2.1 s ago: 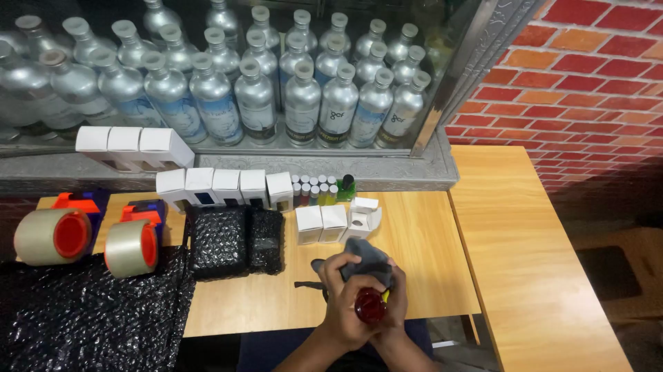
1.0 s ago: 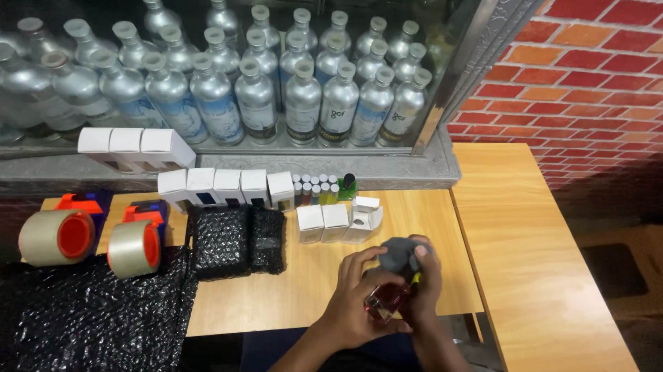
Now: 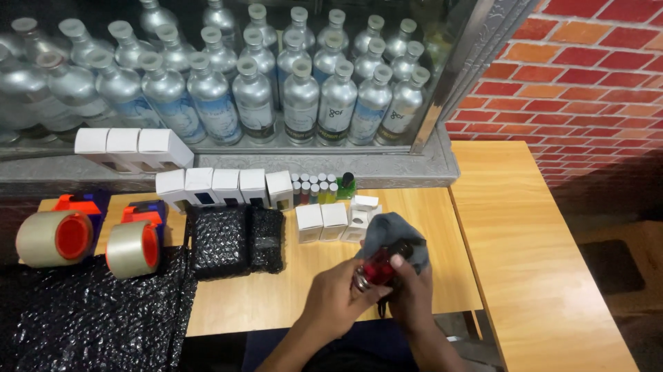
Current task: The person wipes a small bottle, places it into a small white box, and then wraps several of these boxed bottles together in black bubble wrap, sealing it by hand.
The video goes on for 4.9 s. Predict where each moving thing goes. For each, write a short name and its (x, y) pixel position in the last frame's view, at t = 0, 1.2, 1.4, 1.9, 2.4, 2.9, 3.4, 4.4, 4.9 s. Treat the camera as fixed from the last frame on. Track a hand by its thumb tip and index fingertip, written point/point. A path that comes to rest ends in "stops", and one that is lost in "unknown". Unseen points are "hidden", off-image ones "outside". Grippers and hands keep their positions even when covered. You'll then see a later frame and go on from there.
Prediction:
small red glass bottle with black cap: (379, 269) (375, 283) (381, 283) (377, 271) (374, 281) (362, 281) (371, 293) (366, 302) (362, 308)
grey and yellow cloth: (395, 240) (398, 263) (410, 260) (405, 255) (406, 268) (400, 271) (393, 263) (365, 285) (373, 281)
left hand: (386, 290)/(370, 275) (382, 297)/(362, 291) (387, 299)/(374, 276) (381, 289)/(373, 272) (381, 297)/(380, 271) (384, 294)/(345, 286) (396, 311)/(390, 271) (363, 300)/(357, 291) (386, 329)/(381, 287)
right hand: (393, 258)/(386, 232) (394, 270)/(388, 265) (406, 269)/(402, 264) (386, 281)/(380, 245) (391, 284)/(391, 266) (395, 264)/(389, 261) (387, 268)/(385, 261) (351, 330)/(344, 288) (382, 284)/(348, 280)

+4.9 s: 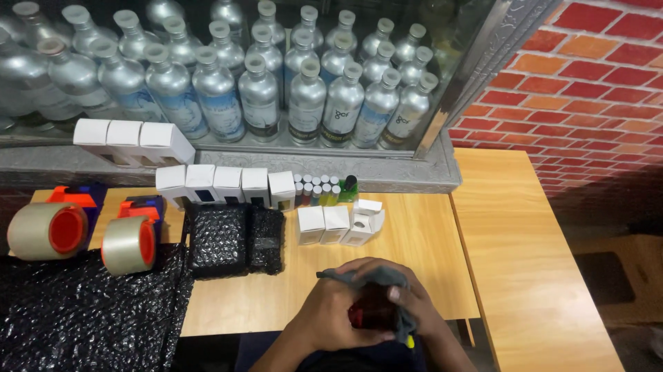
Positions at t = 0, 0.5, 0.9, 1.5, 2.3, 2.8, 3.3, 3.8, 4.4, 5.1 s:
small red glass bottle with black cap: (368, 313) (364, 309) (361, 306) (380, 298) (382, 292) (386, 282) (387, 281) (385, 283) (381, 281) (379, 277)
grey and yellow cloth: (381, 286) (380, 282) (382, 286) (406, 283) (410, 283) (409, 276) (414, 273) (410, 273) (405, 271) (404, 267)
left hand: (390, 335)/(385, 292) (370, 319)/(368, 298) (368, 327)/(368, 301) (391, 312)/(384, 302) (376, 298)/(375, 302) (382, 302)/(366, 288) (378, 293)/(373, 284) (377, 297)/(372, 292) (371, 296)/(363, 291) (372, 295)/(361, 289)
right hand: (391, 290)/(354, 284) (341, 310)/(338, 282) (387, 303)/(370, 284) (410, 291)/(401, 282) (400, 284)/(391, 273) (403, 269)/(391, 269) (404, 269)/(396, 262) (403, 270)/(391, 267) (399, 267)/(385, 263) (402, 265)/(386, 260)

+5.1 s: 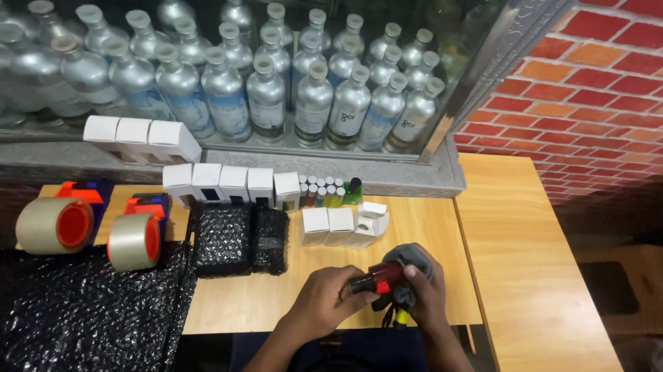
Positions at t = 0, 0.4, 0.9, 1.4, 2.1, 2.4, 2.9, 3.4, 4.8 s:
small red glass bottle with black cap: (383, 278) (385, 279) (387, 278) (397, 279) (393, 282) (398, 283) (400, 274) (394, 274) (375, 262)
grey and yellow cloth: (408, 269) (410, 272) (416, 270) (429, 264) (418, 271) (431, 264) (437, 256) (433, 254) (421, 254)
left hand: (376, 295)/(364, 290) (370, 282)/(362, 300) (372, 285)/(364, 302) (393, 296)/(382, 300) (390, 297)/(379, 304) (393, 299)/(381, 309) (392, 292)/(371, 306) (388, 291)/(373, 304) (368, 271)/(337, 281)
right hand: (407, 266)/(389, 261) (401, 270)/(393, 263) (405, 270)/(397, 261) (448, 265)/(405, 255) (426, 274)/(415, 249) (447, 263)/(440, 236) (442, 249)/(446, 227) (430, 250)/(436, 228) (401, 251)/(419, 234)

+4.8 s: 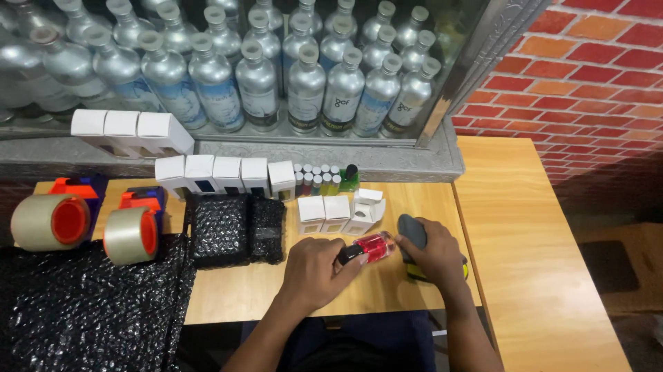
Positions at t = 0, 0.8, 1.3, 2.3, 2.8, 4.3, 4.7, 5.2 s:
small red glass bottle with black cap: (370, 249) (394, 232) (394, 202) (391, 219) (385, 221) (393, 220) stops
grey and yellow cloth: (416, 240) (451, 245) stops
small white box with round-hole flap: (365, 212) (365, 211) (360, 191) (370, 228) (366, 234) (366, 237) (372, 243) (371, 246)
left hand: (363, 258)/(332, 269) (358, 233)/(347, 210) (360, 224)/(356, 186) (369, 249)/(372, 220) (368, 257)/(372, 215) (368, 263)/(355, 238) (372, 263)/(360, 236) (379, 262)/(360, 227)
right hand: (398, 238)/(416, 220) (375, 246)/(389, 220) (382, 212)/(398, 188) (378, 229)/(390, 209) (379, 227)/(393, 201) (368, 262)/(373, 248) (371, 260)/(366, 240) (375, 265)/(381, 247)

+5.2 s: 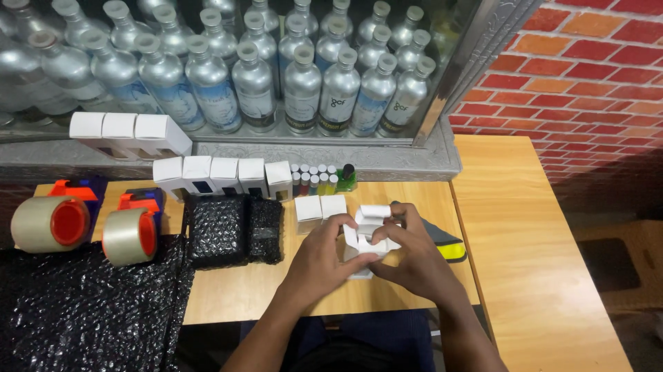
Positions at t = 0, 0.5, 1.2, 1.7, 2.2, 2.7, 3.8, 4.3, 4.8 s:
left hand: (374, 259)/(354, 225) (373, 252)/(351, 220) (379, 274)/(364, 222) (385, 269)/(372, 225) (384, 269)/(370, 229) (382, 266)/(368, 226) (369, 250)/(348, 215) (358, 240)/(353, 219) (368, 248)/(359, 221)
right hand: (371, 263)/(376, 245) (366, 253)/(376, 238) (387, 249)/(385, 226) (376, 239)/(385, 223) (364, 248)/(381, 223) (376, 245)/(365, 243) (378, 252)/(383, 250) (434, 260)/(404, 255) (374, 238)/(378, 206)

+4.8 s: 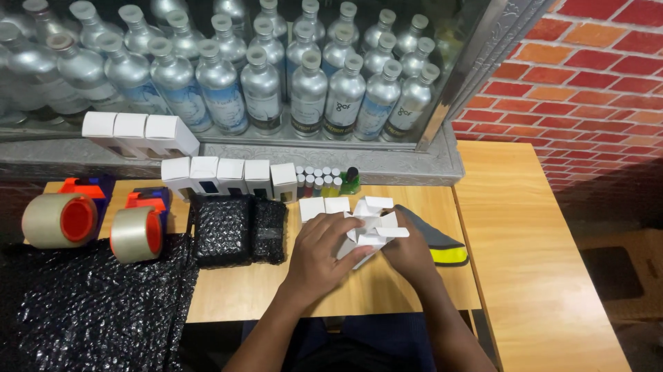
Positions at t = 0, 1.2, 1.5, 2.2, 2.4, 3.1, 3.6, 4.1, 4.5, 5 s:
small red glass bottle with black cap: hidden (397, 231) (391, 233) (370, 240) (372, 238) (368, 237) (368, 237) stops
small white box with round-hole flap: (368, 232) (378, 249) (371, 251) (372, 244) (374, 244) (371, 240) stops
left hand: (372, 249)/(363, 222) (372, 256)/(372, 247) (366, 258)/(353, 222) (368, 255)/(352, 228) (371, 254)/(360, 227) (371, 256)/(360, 215) (365, 253)/(357, 218) (365, 250)/(360, 235) (369, 254)/(358, 244) (370, 256)/(361, 233)
right hand: (377, 240)/(382, 208) (394, 252)/(420, 223) (387, 253)/(407, 222) (393, 250)/(386, 223) (405, 260)/(406, 224) (379, 243)/(379, 238) (376, 245)/(381, 241) (376, 250)/(385, 244) (370, 264)/(369, 253) (371, 259)/(367, 240)

